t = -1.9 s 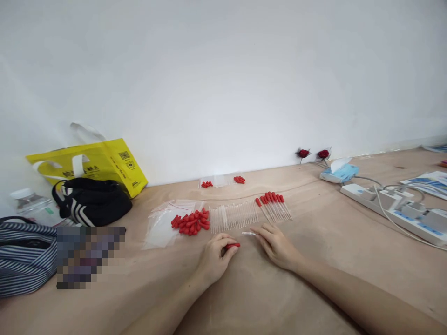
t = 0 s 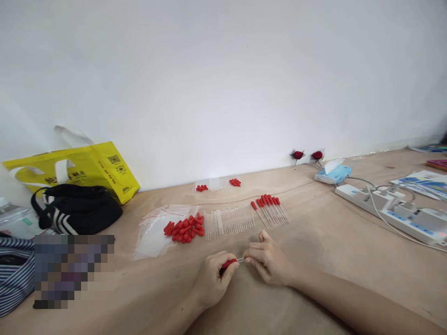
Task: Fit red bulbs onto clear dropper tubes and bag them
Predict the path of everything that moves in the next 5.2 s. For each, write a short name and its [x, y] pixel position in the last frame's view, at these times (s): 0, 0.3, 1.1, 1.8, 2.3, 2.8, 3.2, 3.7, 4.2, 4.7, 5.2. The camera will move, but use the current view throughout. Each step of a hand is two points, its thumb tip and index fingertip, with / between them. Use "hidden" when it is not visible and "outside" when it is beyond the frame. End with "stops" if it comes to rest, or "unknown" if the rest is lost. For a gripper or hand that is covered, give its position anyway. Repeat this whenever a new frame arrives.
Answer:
red rubber bulb: [229, 263] [227, 261] [258, 203] hidden hidden hidden hidden hidden hidden hidden hidden
red rubber bulb: hidden hidden hidden hidden hidden [201, 217] [227, 254] [226, 252] [228, 248] [228, 257] [231, 267]
clear dropper tube: hidden hidden hidden hidden hidden [259, 222] [256, 233] [248, 247] [245, 251] [245, 255] [248, 263]
left hand: [237, 262]/[238, 272] [235, 260]/[238, 267] [227, 257]/[229, 252] [215, 242]/[215, 244] [196, 219]/[202, 225] [199, 222]/[205, 223] [227, 258]/[231, 257] [231, 252]/[235, 253] [234, 251]/[237, 250] [234, 258]/[237, 261] [238, 265]/[240, 276]
right hand: [249, 258]/[245, 264] [246, 258]/[242, 263] [262, 210]/[261, 212] [256, 213]/[257, 216] [261, 214]/[262, 215] [270, 229]/[260, 227] [261, 239]/[253, 234] [255, 249]/[249, 250] [250, 256]/[244, 256] [251, 259]/[243, 259] [251, 262]/[250, 269]

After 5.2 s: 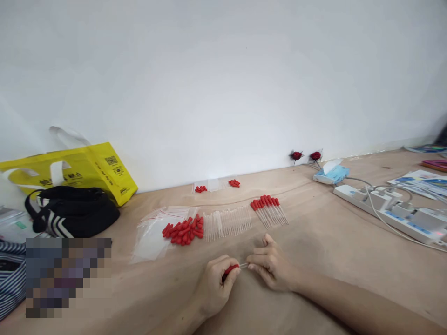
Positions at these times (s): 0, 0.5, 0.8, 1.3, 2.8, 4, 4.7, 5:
red rubber bulb: [230, 269] [229, 268] [227, 260] [265, 202] hidden hidden hidden hidden
clear dropper tube: [248, 265] [246, 262] [244, 259] [270, 212] hidden hidden hidden hidden
red rubber bulb: hidden hidden hidden hidden hidden [229, 249] [231, 267] [231, 270]
clear dropper tube: hidden hidden hidden hidden [248, 215] [247, 249] [250, 262] [250, 265]
left hand: [238, 267]/[240, 278] [237, 264]/[238, 275] [231, 259]/[234, 252] [228, 259]/[231, 254] [201, 226]/[197, 231] [234, 252]/[237, 251] [239, 265]/[240, 272] [240, 268]/[240, 278]
right hand: [251, 263]/[250, 271] [247, 261]/[246, 268] [251, 260]/[245, 259] [267, 211]/[267, 207] [250, 212]/[254, 217] [254, 254]/[249, 258] [257, 263]/[251, 265] [255, 264]/[253, 271]

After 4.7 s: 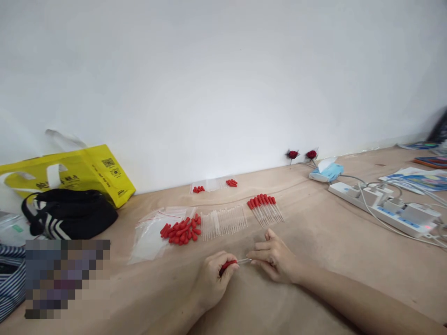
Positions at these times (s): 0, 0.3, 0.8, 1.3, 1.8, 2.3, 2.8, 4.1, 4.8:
red rubber bulb: [228, 265] [228, 268] [227, 267] [271, 212] [277, 204] hidden hidden hidden hidden
red rubber bulb: hidden hidden hidden hidden hidden hidden [170, 234] [221, 251] [222, 251]
clear dropper tube: hidden hidden hidden hidden hidden hidden [242, 215] [246, 246] [248, 255]
left hand: [236, 263]/[237, 270] [237, 266]/[237, 275] [236, 264]/[236, 275] [223, 252]/[221, 238] [227, 260]/[230, 257] [223, 254]/[221, 261] [179, 231]/[177, 234] [216, 250]/[219, 252] [226, 252]/[229, 255]
right hand: [254, 261]/[247, 263] [251, 262]/[250, 269] [246, 260]/[248, 269] [266, 213]/[263, 214] [275, 206]/[275, 207] [248, 214]/[250, 217] [243, 215]/[248, 216] [254, 249]/[252, 250] [248, 254]/[250, 248]

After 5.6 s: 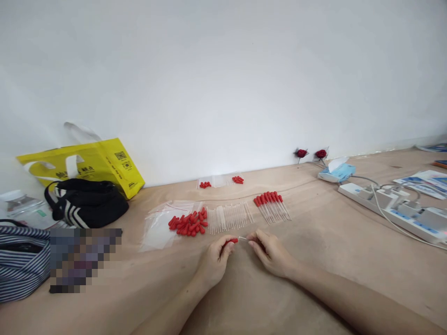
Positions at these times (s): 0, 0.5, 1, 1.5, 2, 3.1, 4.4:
red rubber bulb: [232, 241] [229, 248] [232, 255] [234, 258] [235, 239] [250, 200] [250, 200]
clear dropper tube: [247, 239] [247, 247] [248, 250] [248, 254] [250, 242] hidden [257, 214]
red rubber bulb: hidden hidden hidden hidden hidden [206, 227] [231, 242]
clear dropper tube: hidden hidden hidden hidden hidden [247, 214] [244, 240]
left hand: [233, 243]/[239, 242] [236, 248]/[239, 251] [239, 254]/[241, 261] [242, 257]/[243, 265] [233, 246]/[234, 238] [209, 232]/[211, 231] [233, 242]/[238, 244]
right hand: [252, 243]/[249, 246] [250, 251]/[247, 254] [252, 250]/[247, 255] [247, 253]/[246, 262] [253, 236]/[249, 241] [250, 211]/[253, 214] [251, 246]/[244, 248]

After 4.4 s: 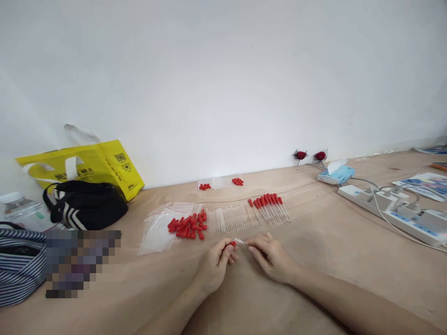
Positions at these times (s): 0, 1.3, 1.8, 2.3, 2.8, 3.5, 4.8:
red rubber bulb: [230, 245] [231, 262] [250, 208] [253, 203] hidden hidden hidden
clear dropper tube: [244, 243] [247, 258] [260, 217] [258, 213] hidden hidden hidden
clear dropper tube: hidden hidden hidden hidden hidden [256, 232] [247, 253]
left hand: [233, 245]/[238, 247] [240, 260]/[241, 269] [224, 245]/[224, 236] [227, 253]/[229, 253] [205, 235]/[198, 238] [226, 257]/[227, 259] [236, 253]/[239, 257]
right hand: [251, 248]/[244, 251] [249, 257]/[248, 265] [259, 219]/[257, 217] [257, 211]/[258, 213] [251, 214]/[253, 218] [267, 234]/[256, 231] [254, 258]/[252, 263]

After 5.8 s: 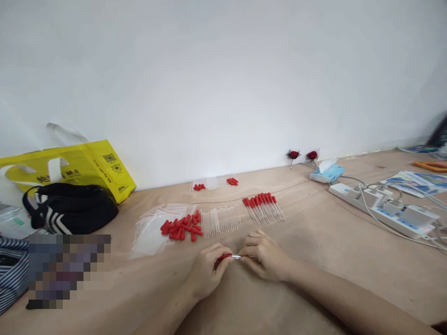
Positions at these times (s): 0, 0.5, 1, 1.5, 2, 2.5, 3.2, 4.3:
red rubber bulb: [223, 258] [243, 202] hidden hidden hidden hidden hidden hidden
red rubber bulb: hidden hidden hidden hidden [223, 247] [225, 248] [225, 257] [235, 216]
clear dropper tube: hidden hidden hidden [238, 214] [247, 225] [243, 246] [242, 255] [246, 225]
left hand: [231, 257]/[234, 258] [195, 234]/[193, 233] [200, 234]/[200, 230] [198, 230]/[200, 231] [223, 249]/[226, 246] [229, 252]/[233, 251] [231, 256]/[235, 261] [212, 243]/[212, 231]
right hand: [243, 261]/[242, 264] [246, 213]/[246, 211] [240, 213]/[242, 215] [238, 212]/[241, 214] [254, 231]/[249, 228] [250, 248]/[245, 251] [249, 259]/[244, 263] [246, 228]/[242, 224]

